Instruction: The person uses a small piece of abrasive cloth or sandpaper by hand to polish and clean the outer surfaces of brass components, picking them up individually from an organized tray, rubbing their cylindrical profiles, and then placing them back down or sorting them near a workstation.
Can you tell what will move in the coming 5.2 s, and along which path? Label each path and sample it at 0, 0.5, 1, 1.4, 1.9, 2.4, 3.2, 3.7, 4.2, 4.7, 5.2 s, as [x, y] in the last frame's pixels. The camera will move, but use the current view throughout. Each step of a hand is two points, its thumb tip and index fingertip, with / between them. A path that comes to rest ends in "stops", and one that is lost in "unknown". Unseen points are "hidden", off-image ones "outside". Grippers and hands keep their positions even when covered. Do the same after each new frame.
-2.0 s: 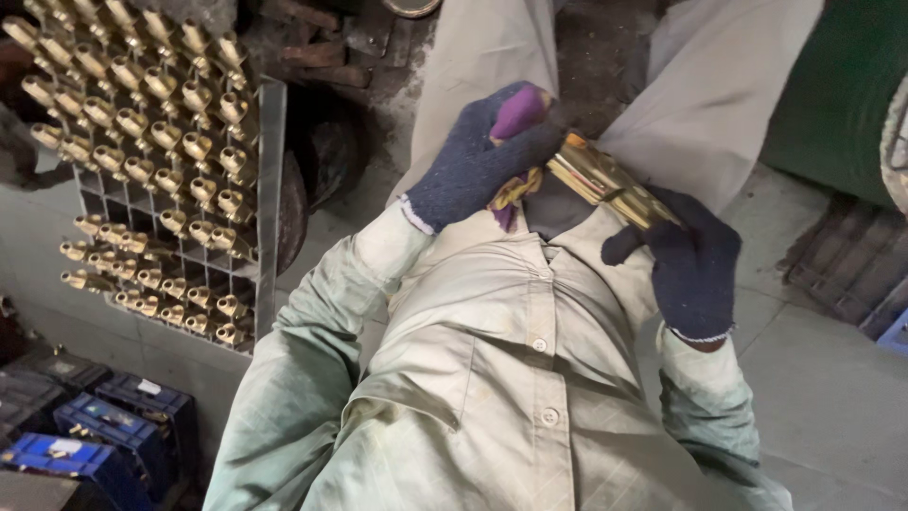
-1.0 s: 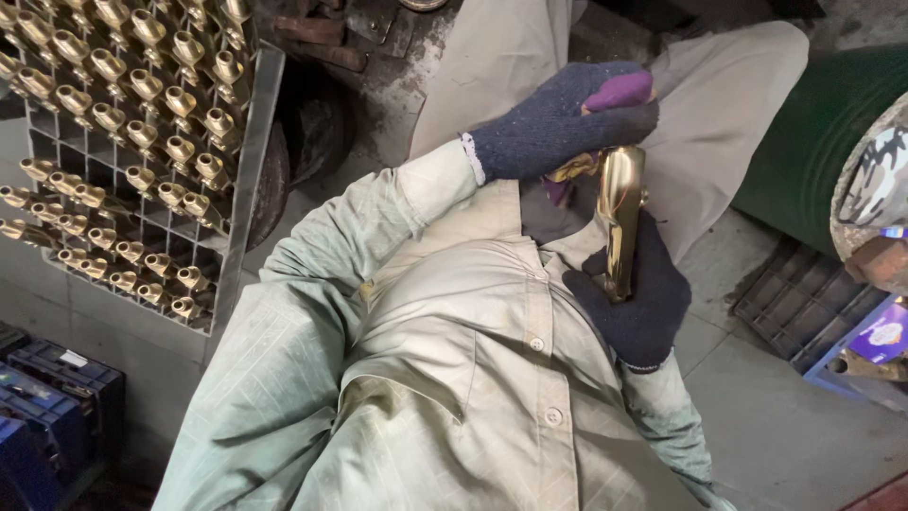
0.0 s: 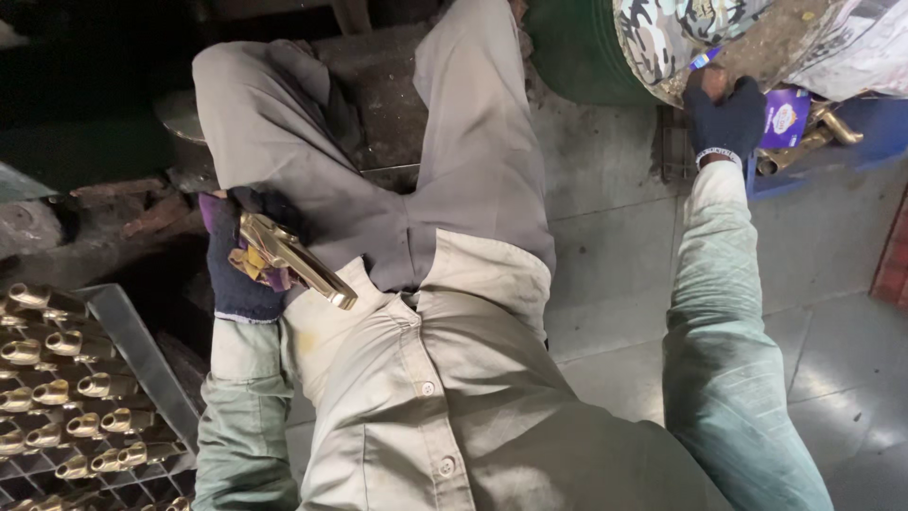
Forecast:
brass faucet body: [294, 260] [271, 255] [326, 237] [317, 240] [318, 241] [356, 240] [445, 216] [432, 219] [447, 179] [429, 114] [423, 45]
purple and yellow cloth: [243, 247] [230, 242] [271, 231] [259, 235] [265, 236] [293, 244] [356, 201] [352, 234] [353, 218] [364, 152] [365, 92]
reddish-brown polishing compound block: [714, 82] [710, 57] [342, 93] [347, 66] [434, 33] [708, 97] [707, 87] stops
left hand: [227, 215]/[248, 196] [210, 189]/[249, 187] [242, 195]/[266, 189] [238, 192]/[263, 190] [232, 192]/[257, 185] [278, 205]/[290, 199] [368, 170]/[370, 157] [353, 196]/[353, 172] [346, 186]/[364, 178] [351, 112]/[371, 111] [348, 44]/[372, 53]
right hand: [690, 76]/[730, 83] [715, 44]/[707, 42] [365, 96]/[352, 68] [361, 80]/[353, 67] [458, 53]/[443, 31] [685, 86]/[715, 83] [492, 283]/[502, 218] [493, 237]/[489, 208] [496, 185]/[501, 158] [457, 135]/[457, 98] [454, 68]/[449, 23]

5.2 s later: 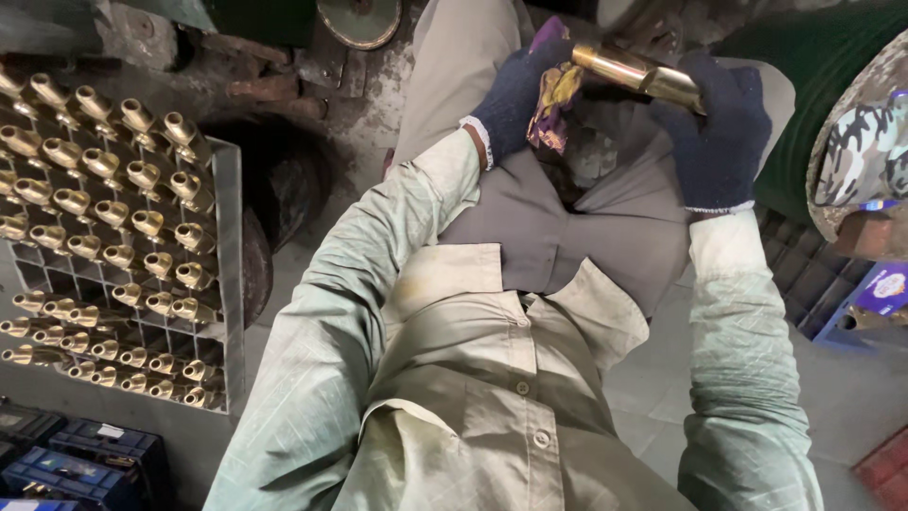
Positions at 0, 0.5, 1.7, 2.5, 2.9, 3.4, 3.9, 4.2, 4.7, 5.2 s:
brass faucet body: [641, 77] [639, 68] [628, 62] [636, 68] [627, 65] [625, 66] [623, 65] [625, 71] stops
left hand: [568, 39]/[579, 56] [562, 19]/[581, 29] [550, 26]/[562, 19] [563, 25]/[576, 28] [552, 21]/[570, 19] [553, 25]/[568, 31] [557, 27]/[571, 28] [561, 33]/[578, 18] [557, 29]/[571, 26] [557, 37]/[568, 28]
right hand: [660, 113]/[687, 72] [658, 97]/[685, 67] [649, 94]/[669, 60] [658, 98]/[673, 72] [653, 95]/[662, 72] [654, 94]/[660, 78] [659, 91]/[658, 80] [657, 90]/[658, 88] [664, 89]/[657, 93] [665, 92]/[651, 93]

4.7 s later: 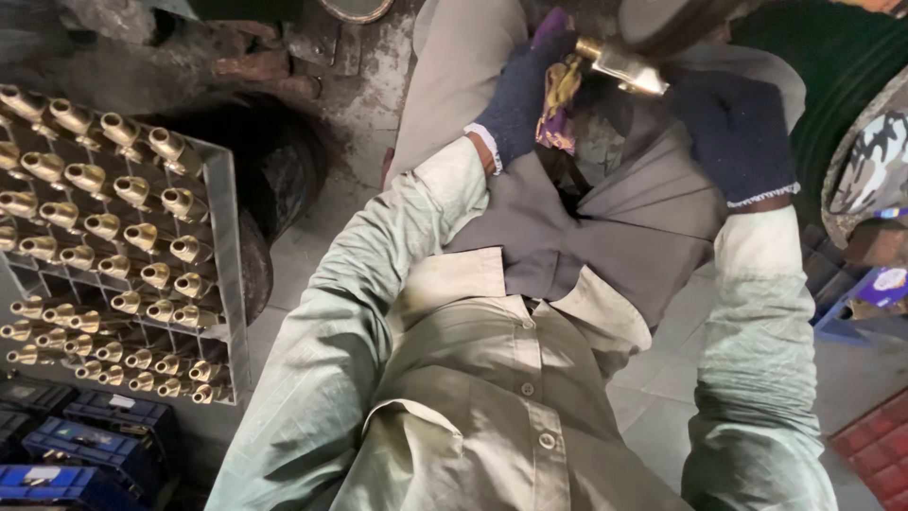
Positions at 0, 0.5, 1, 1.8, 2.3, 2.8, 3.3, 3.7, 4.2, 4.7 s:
brass faucet body: [641, 74] [640, 75] [629, 76] [630, 78] [633, 122] [636, 293] [633, 323] [631, 326] [625, 324] [634, 149]
purple and yellow cloth: [558, 85] [555, 87] [550, 87] [553, 87] [551, 121] [608, 197] [615, 246] [616, 246] [595, 255] [556, 130]
left hand: [569, 21]/[585, 14] [569, 29]/[580, 14] [565, 33]/[578, 15] [560, 25]/[574, 6] [565, 55]/[591, 58] [643, 200]/[666, 180] [657, 258]/[686, 219] [661, 258]/[684, 221] [640, 262]/[649, 233] [582, 72]/[597, 84]
right hand: [683, 95]/[674, 96] [683, 99]/[668, 96] [682, 98]/[670, 100] [690, 92]/[673, 89] [688, 184]/[687, 157] [605, 376]/[616, 304] [585, 372]/[604, 320] [583, 372]/[601, 319] [591, 364]/[606, 308] [621, 197]/[650, 161]

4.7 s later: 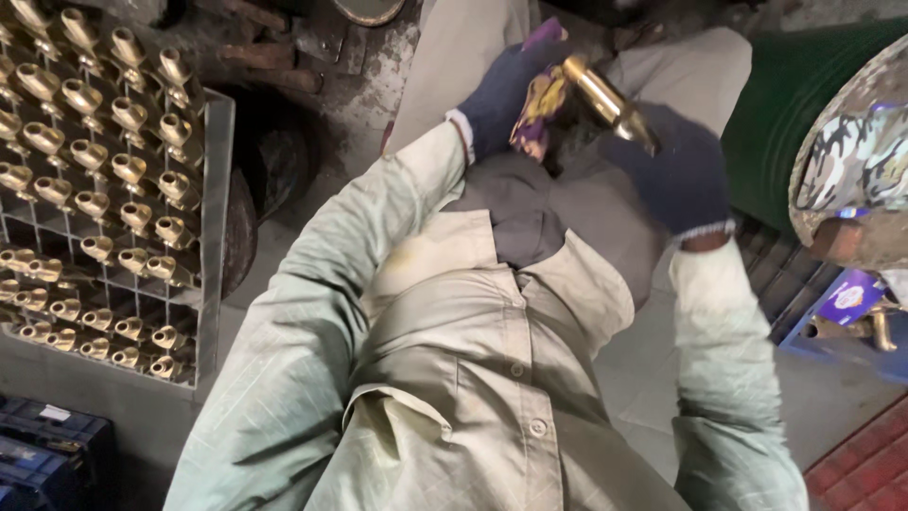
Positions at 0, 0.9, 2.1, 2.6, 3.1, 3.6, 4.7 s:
brass faucet body: [611, 105] [630, 40] [634, 40] [619, 188] [610, 256] stops
purple and yellow cloth: [541, 94] [582, 57] [594, 55] [564, 147] [588, 187] stops
left hand: [566, 35]/[579, 52] outside/[604, 16] outside/[627, 5] [594, 101]/[607, 115] [639, 160]/[642, 175] [630, 183]/[658, 178] [636, 168]/[659, 161]
right hand: [600, 144]/[626, 112] [635, 65]/[634, 72] [649, 69]/[651, 85] [607, 240]/[625, 197] [555, 313]/[620, 254] [554, 316]/[621, 258] [553, 312]/[637, 260]

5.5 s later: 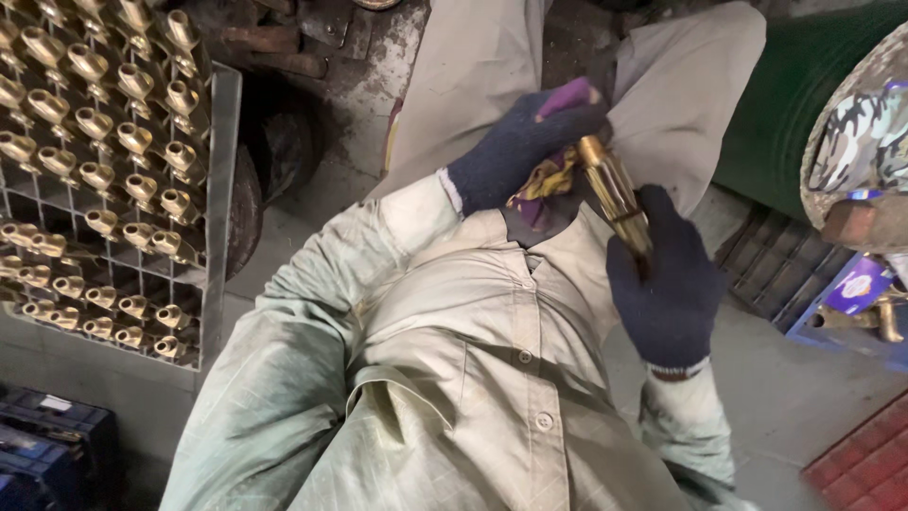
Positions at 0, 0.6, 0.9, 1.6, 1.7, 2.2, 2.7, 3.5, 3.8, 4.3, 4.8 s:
brass faucet body: [617, 200] [645, 20] [645, 13] [647, 18] [649, 20] [653, 17] [648, 104] [628, 234] stops
purple and yellow cloth: [550, 162] [576, 36] [586, 28] [596, 34] [597, 37] [601, 29] [572, 92] [609, 150] [611, 147] [612, 156] [610, 159]
left hand: [593, 116]/[603, 120] outside outside outside outside/[610, 2] outside [603, 24]/[613, 42] [668, 143]/[667, 141] [662, 137]/[674, 131] [675, 145]/[674, 150] [676, 150]/[676, 153]
right hand: [614, 237]/[648, 192] [643, 59]/[674, 34] [643, 53]/[677, 33] [651, 45]/[675, 30] [649, 47]/[678, 32] [661, 51]/[686, 39] [648, 148]/[674, 118] [576, 296]/[640, 224] stops

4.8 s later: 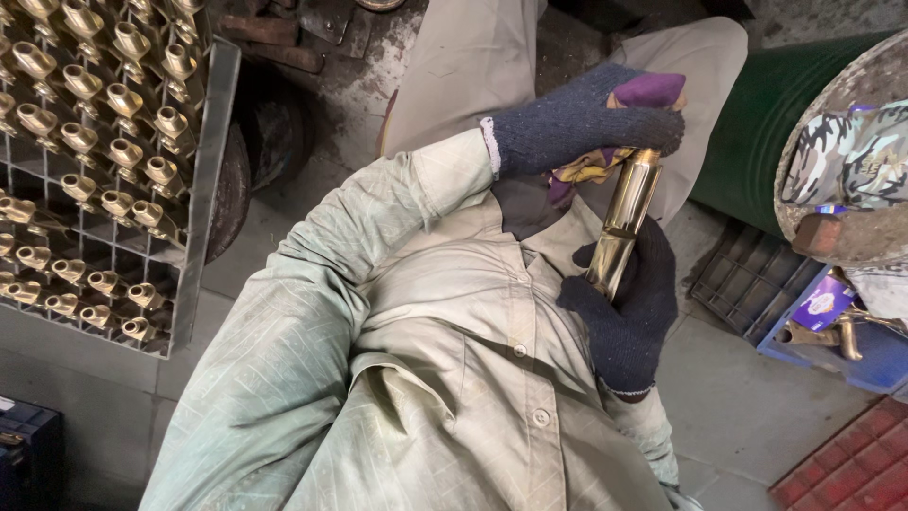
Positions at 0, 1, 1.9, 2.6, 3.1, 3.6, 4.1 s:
brass faucet body: [623, 223] [622, 217] [628, 229] [626, 214] [619, 212] [608, 148] [626, 42]
purple and yellow cloth: [606, 145] [605, 139] [602, 144] [592, 133] [588, 133] [563, 108] [584, 49]
left hand: [670, 134]/[668, 141] [665, 127]/[667, 130] [656, 131]/[671, 123] [636, 115]/[655, 101] [636, 107]/[653, 97] [582, 68]/[592, 68] outside
right hand: [565, 286]/[631, 215] [567, 281]/[633, 211] [565, 269]/[658, 224] [567, 266]/[645, 215] [575, 258]/[638, 211] [595, 199]/[622, 162] [628, 48]/[625, 66]

